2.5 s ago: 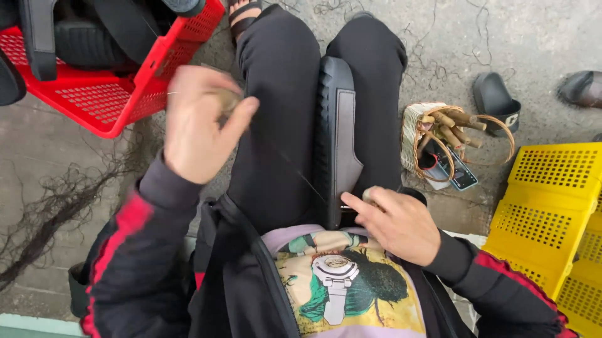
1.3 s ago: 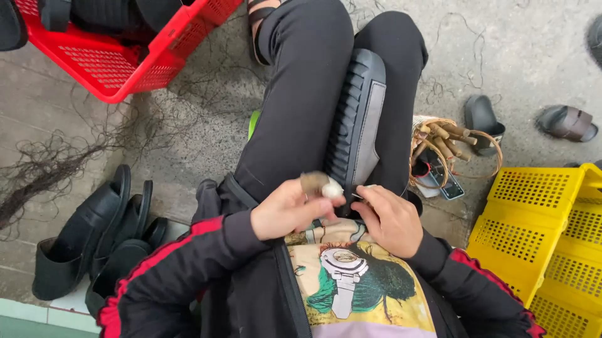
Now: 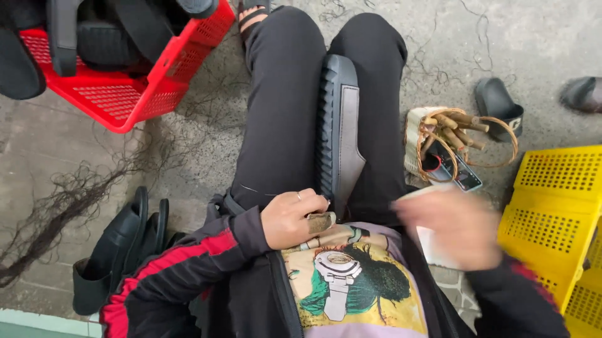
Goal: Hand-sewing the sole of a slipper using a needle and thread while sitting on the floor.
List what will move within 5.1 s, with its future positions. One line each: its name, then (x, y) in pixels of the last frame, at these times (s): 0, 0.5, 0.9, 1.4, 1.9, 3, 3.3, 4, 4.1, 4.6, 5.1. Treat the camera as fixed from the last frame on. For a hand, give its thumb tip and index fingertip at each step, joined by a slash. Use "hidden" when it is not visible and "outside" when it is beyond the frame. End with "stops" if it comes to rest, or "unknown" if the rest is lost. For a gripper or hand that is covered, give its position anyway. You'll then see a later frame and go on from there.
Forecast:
wooden-handled sewing awl needle: hidden (376, 219) (363, 189) (366, 190) (360, 192) (370, 203) (369, 200) (366, 193) (367, 182) (368, 184) (358, 185)
black sewing thread: (362, 203) (332, 203) (303, 152) (270, 150) (328, 185) (348, 201) (376, 186) (311, 154) (298, 151) (270, 141) (321, 181)
left hand: (337, 219)/(319, 220) (328, 197)/(332, 208) (281, 86)/(268, 91) (341, 199)/(330, 157) (323, 194)/(327, 188) (346, 219)/(335, 219) (337, 206)/(321, 183) (300, 90)/(292, 116) (309, 118)/(290, 123) (341, 193)/(329, 154) (327, 194)/(331, 183)
right hand: (383, 228)/(371, 215) (365, 225)/(359, 206) (360, 201)/(352, 182) (373, 199)/(350, 183) (349, 198)/(346, 181) (372, 206)/(364, 203) (497, 165)/(492, 148) (362, 194)/(350, 178) (370, 189)/(349, 174) (371, 190)/(348, 175) (352, 193)/(346, 175)

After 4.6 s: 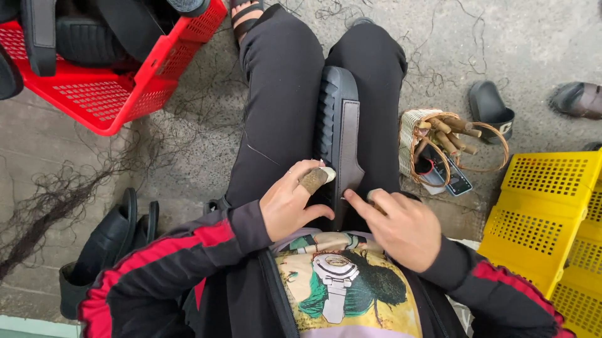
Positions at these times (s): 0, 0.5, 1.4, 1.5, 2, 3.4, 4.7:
black slipper with brown strap: (340, 147) (329, 149) (340, 150) (341, 152) (344, 144) (334, 143) (351, 144)
wooden-handled sewing awl needle: (367, 202) (357, 204) (366, 208) (367, 208) (372, 211) (356, 194) hidden
black sewing thread: (266, 158) (320, 202) (371, 200) (376, 189) (324, 167) (327, 188) (376, 190)
left hand: (339, 210)/(327, 171) (325, 215)/(330, 203) (340, 230)/(315, 207) (339, 230)/(309, 200) (313, 91)/(332, 127) (323, 198)/(318, 180) (341, 224)/(321, 192)
right hand: (370, 208)/(346, 193) (350, 211)/(345, 194) (511, 189)/(506, 176) (454, 209)/(445, 183) (357, 209)/(348, 204) (356, 206)/(344, 189) (546, 165)/(527, 162)

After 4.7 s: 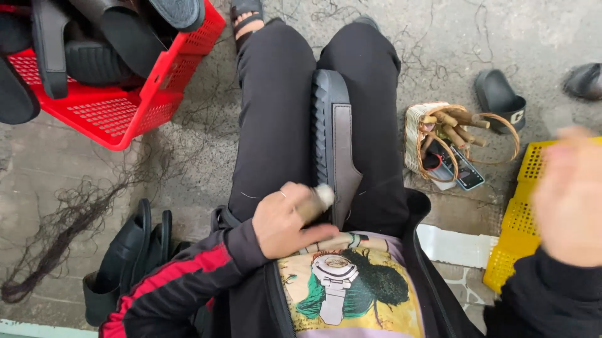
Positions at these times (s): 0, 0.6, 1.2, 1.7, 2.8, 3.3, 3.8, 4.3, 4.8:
black slipper with brown strap: (336, 149) (335, 147) (329, 146) (320, 148) (326, 146) (335, 126) (326, 133) (328, 140) (326, 143)
wooden-handled sewing awl needle: hidden (376, 213) (363, 190) (351, 190) hidden (381, 213) (403, 216) (368, 185) (364, 183)
black sewing thread: (372, 192) (311, 162) (258, 142) (316, 186) (376, 183) (340, 184) (357, 186) (290, 149) (262, 145)
left hand: (337, 227)/(316, 196) (280, 75)/(314, 105) (335, 207)/(317, 152) (333, 224)/(309, 212) (336, 219)/(314, 192) (327, 163)/(345, 180) (284, 134)/(317, 149) (221, 68)/(222, 59) (336, 198)/(322, 131)
right hand: (543, 158)/(525, 156) (359, 208)/(348, 202) (372, 195)/(343, 182) (349, 196)/(344, 185) (523, 154)/(518, 154) (373, 210)/(361, 193) (385, 213)/(373, 202) (375, 193)/(353, 176) (371, 188)/(342, 174)

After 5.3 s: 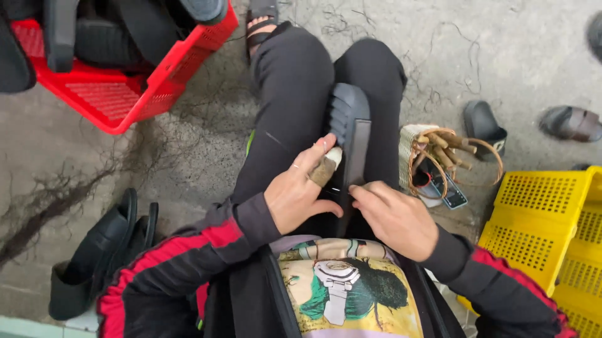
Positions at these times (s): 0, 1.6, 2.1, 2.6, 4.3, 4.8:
black slipper with brown strap: (350, 160) (354, 139) (351, 127) (353, 129) (357, 135) (358, 123)
wooden-handled sewing awl needle: (361, 195) (379, 197) (370, 180) (369, 178) hidden (395, 206)
black sewing thread: (277, 143) (331, 188) (308, 126) (273, 133) (393, 168) (365, 172)
left hand: (345, 214)/(335, 159) (341, 200)/(326, 197) (284, 52)/(292, 61) (346, 192)/(345, 126) (343, 200)/(330, 192) (344, 144)/(358, 164)
right hand: (362, 203)/(353, 188) (368, 205)/(370, 170) (368, 188)/(358, 167) (373, 184)/(352, 168) (558, 142)/(554, 149) (379, 198)/(368, 193)

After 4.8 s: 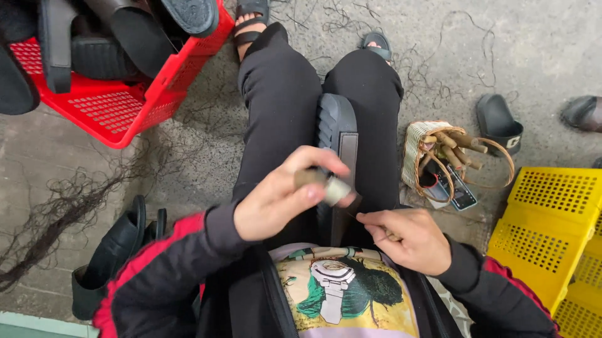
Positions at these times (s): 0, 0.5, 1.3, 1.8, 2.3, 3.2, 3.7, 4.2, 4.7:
wooden-handled sewing awl needle: (388, 233) (369, 198) (355, 194) (378, 200) (376, 200) (374, 200) (382, 212) (392, 225) (372, 192)
black sewing thread: (352, 208) (308, 183) (316, 189) (336, 194) (372, 208) (351, 209) (382, 185) (346, 187) (313, 176)
left hand: (325, 186)/(343, 202) (281, 132)/(265, 91) (334, 217)/(319, 187) (331, 201)/(329, 180) (338, 219)/(322, 226) (344, 226)/(325, 208) (332, 218)/(321, 208) (320, 159)/(341, 174) (286, 145)/(291, 114)
right hand: (372, 224)/(361, 219) (374, 203)/(350, 187) (356, 202)/(349, 186) (385, 208)/(359, 190) (476, 205)/(454, 198) (377, 208)/(373, 196) (465, 166)/(462, 155) (371, 215)/(361, 209) (379, 193)/(353, 183)

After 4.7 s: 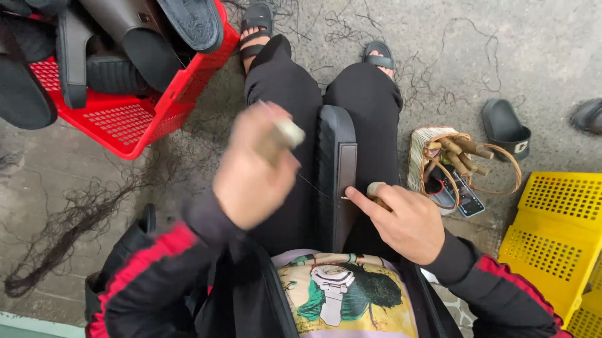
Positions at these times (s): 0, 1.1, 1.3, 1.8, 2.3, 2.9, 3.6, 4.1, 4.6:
wooden-handled sewing awl needle: (370, 199) (371, 200) (407, 209) (397, 210) (387, 212) (369, 192) (358, 190) (419, 201) (403, 196)
black sewing thread: (311, 184) (326, 193) (366, 200) (378, 187) (321, 172) (261, 158) (323, 185) (368, 192) (380, 185)
left hand: (284, 154)/(287, 125) (331, 206)/(326, 186) (341, 205)/(338, 197) (337, 224)/(312, 200) (311, 122)/(331, 151) (334, 203)/(323, 154) (328, 215)/(316, 206) (343, 202)/(346, 185) (340, 226)/(316, 213)
right hand: (377, 200)/(351, 190) (375, 207)/(351, 189) (412, 213)/(382, 203) (513, 172)/(502, 158) (365, 204)/(356, 204) (373, 199)/(345, 184) (354, 196)/(348, 182) (416, 211)/(385, 190) (531, 160)/(521, 158)

